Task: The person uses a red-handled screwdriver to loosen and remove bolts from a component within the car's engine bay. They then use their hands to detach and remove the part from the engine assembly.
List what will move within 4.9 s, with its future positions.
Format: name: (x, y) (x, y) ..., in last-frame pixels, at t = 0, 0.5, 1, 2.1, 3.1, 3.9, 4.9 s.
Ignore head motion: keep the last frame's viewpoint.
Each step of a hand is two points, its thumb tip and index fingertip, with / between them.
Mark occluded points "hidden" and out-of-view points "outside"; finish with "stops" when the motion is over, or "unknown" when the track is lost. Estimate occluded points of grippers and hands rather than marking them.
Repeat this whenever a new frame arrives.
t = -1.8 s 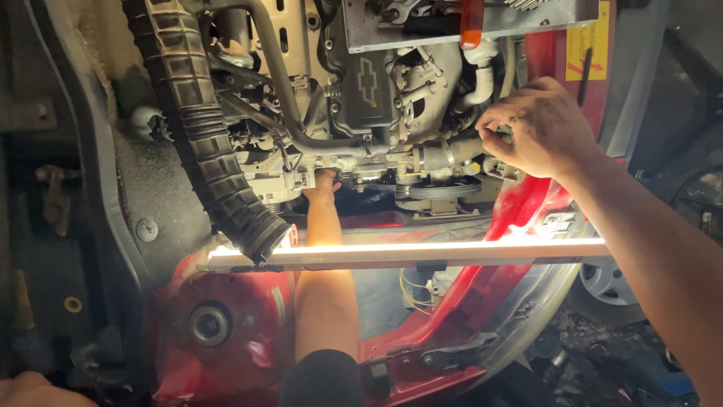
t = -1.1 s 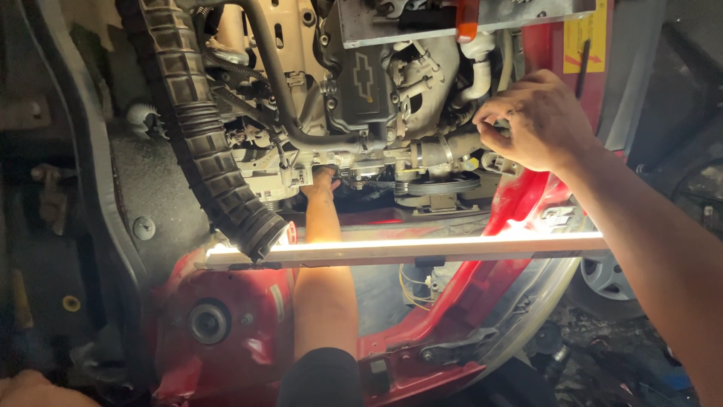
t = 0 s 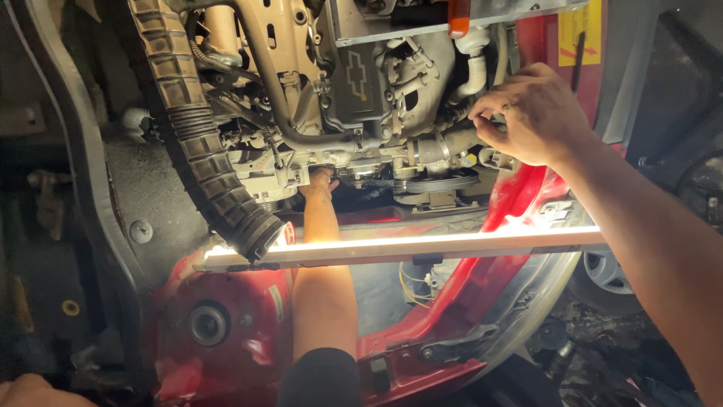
right hand: (475, 122)/(473, 116) (474, 121)/(471, 115) (474, 120)/(472, 114) (476, 122)/(472, 114) (474, 120)/(472, 114) (470, 119)/(467, 115) (486, 127)/(485, 127)

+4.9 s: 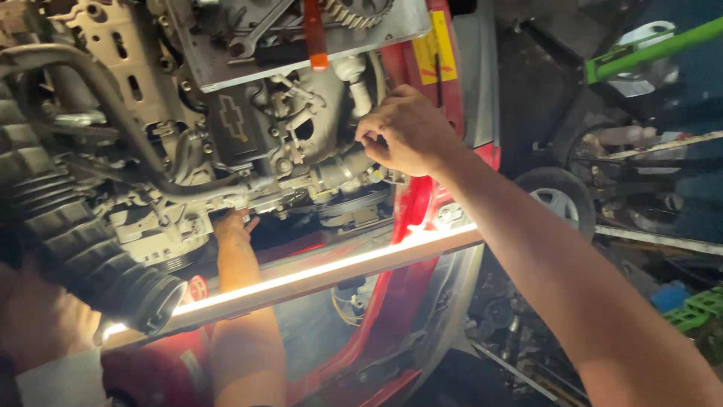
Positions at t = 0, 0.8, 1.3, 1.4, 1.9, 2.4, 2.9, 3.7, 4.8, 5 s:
left hand: (247, 207)/(234, 209) (249, 209)/(236, 209) (249, 210)/(231, 213) (248, 212)/(227, 215) (248, 211)/(234, 211) (248, 210)/(232, 214) (249, 210)/(235, 213) (250, 212)/(236, 211) (253, 213)/(243, 218) (255, 216)/(250, 221)

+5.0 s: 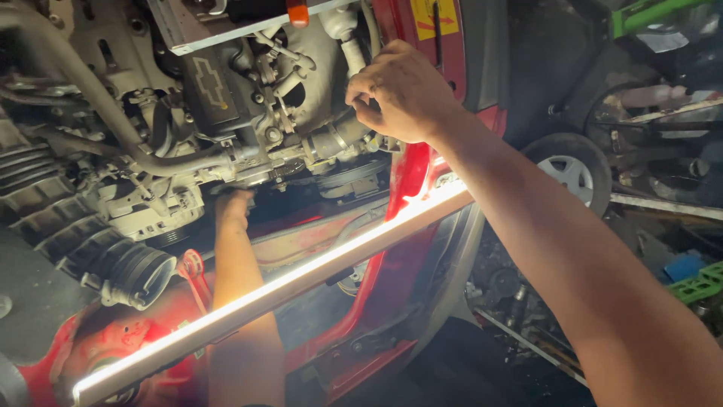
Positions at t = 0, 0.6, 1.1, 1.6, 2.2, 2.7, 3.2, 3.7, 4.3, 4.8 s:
round metal water pump with toothed pulley: (243, 199) (262, 195) (266, 212) (273, 215) (282, 207) (309, 154) outside outside outside outside
long LED tube work light: (300, 280) (300, 280) (300, 280) (300, 280) (300, 280) (300, 280) (300, 280) (300, 280) (300, 280) (330, 272)
left hand: (252, 191)/(248, 196) (273, 205)/(251, 209) (279, 220)/(255, 200) (292, 224)/(259, 207) (300, 231)/(277, 224) (285, 224)/(264, 177) (278, 220)/(270, 199) (289, 224)/(283, 205) (292, 225)/(284, 205) (302, 223)/(296, 205)
right hand: (350, 105)/(350, 105) (346, 106)/(343, 103) (350, 108)/(351, 107) (338, 145)/(331, 132) (287, 269)/(264, 161) (314, 204)/(302, 75) outside outside outside (395, 276)/(377, 240)

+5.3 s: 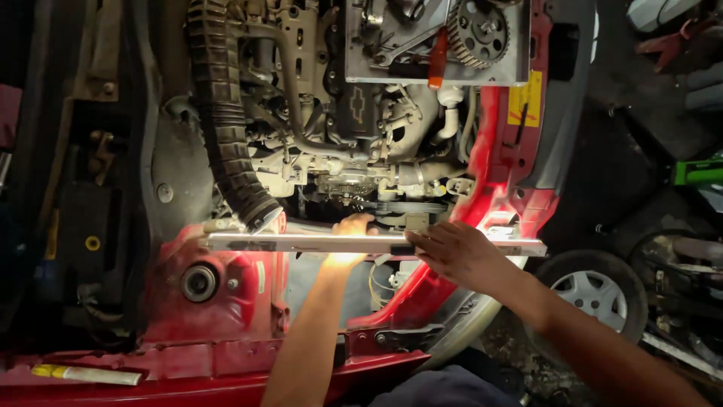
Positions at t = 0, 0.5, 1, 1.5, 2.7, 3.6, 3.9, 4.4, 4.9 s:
rubber radiator hose with clamp: (421, 173) (421, 173) (419, 170) (408, 174) (406, 175) (407, 174) (413, 175) stops
left hand: (374, 231)/(372, 220) (386, 242)/(379, 228) (383, 183)/(383, 186) (400, 183)/(396, 187) (410, 177)/(403, 187) (412, 187)/(406, 187) (417, 179)/(411, 187) (419, 180)/(416, 191) (422, 178)/(422, 191)
right hand: (424, 259)/(421, 249) (408, 264)/(403, 228) (400, 205)/(401, 169) (403, 201)/(409, 186) (408, 196)/(414, 186) (402, 178)/(411, 178) (414, 194)/(423, 183) (419, 194)/(427, 187) (427, 196)/(430, 186)

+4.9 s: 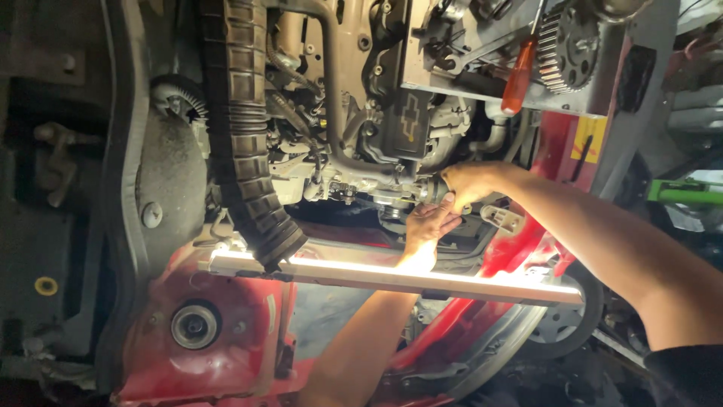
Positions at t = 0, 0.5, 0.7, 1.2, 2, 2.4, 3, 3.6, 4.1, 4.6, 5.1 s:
rubber radiator hose with clamp: (443, 188) (441, 187) (445, 186) (441, 189) (436, 190) (440, 189) (440, 194) (439, 199) (437, 200) (439, 213) (445, 213)
left hand: (454, 193)/(447, 204) (458, 194)/(452, 203) (455, 201)/(450, 205) (459, 202)/(453, 203) (448, 186)/(450, 179) (446, 184)/(452, 190) (453, 195)/(453, 189) (456, 205)/(445, 203) (451, 199)/(449, 210) (454, 209)/(450, 217) (456, 233)/(446, 222)
right hand: (454, 211)/(455, 198) (455, 213)/(459, 201) (453, 202)/(451, 186) (458, 210)/(458, 197) (433, 214)/(447, 209) (446, 214)/(454, 207) (438, 216)/(450, 209) (448, 227)/(459, 216) (455, 231)/(462, 219) (448, 235)/(449, 221) (448, 235)/(448, 209)

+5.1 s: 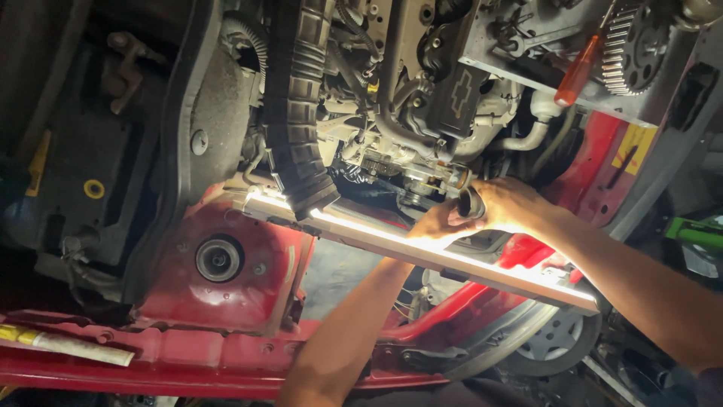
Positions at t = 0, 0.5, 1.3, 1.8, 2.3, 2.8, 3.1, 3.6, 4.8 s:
rubber radiator hose with clamp: (473, 203) (476, 198) (489, 165) (481, 163) (481, 164) (502, 173) (504, 179) (480, 159) (484, 182)
left hand: (482, 224)/(471, 214) (478, 222)/(466, 212) (467, 212)/(460, 199) (463, 204)/(455, 195) (454, 193)/(439, 181) (441, 177)/(433, 176) (445, 177)/(428, 177) (458, 192)/(445, 182) (470, 211)/(471, 197)
right hand: (471, 227)/(475, 202) (487, 217)/(481, 187) (484, 193)/(502, 174) (477, 181)/(496, 155) (482, 189)/(493, 155) (522, 228)/(523, 195) (514, 208)/(513, 180) (470, 185)/(475, 145) (488, 204)/(488, 164)

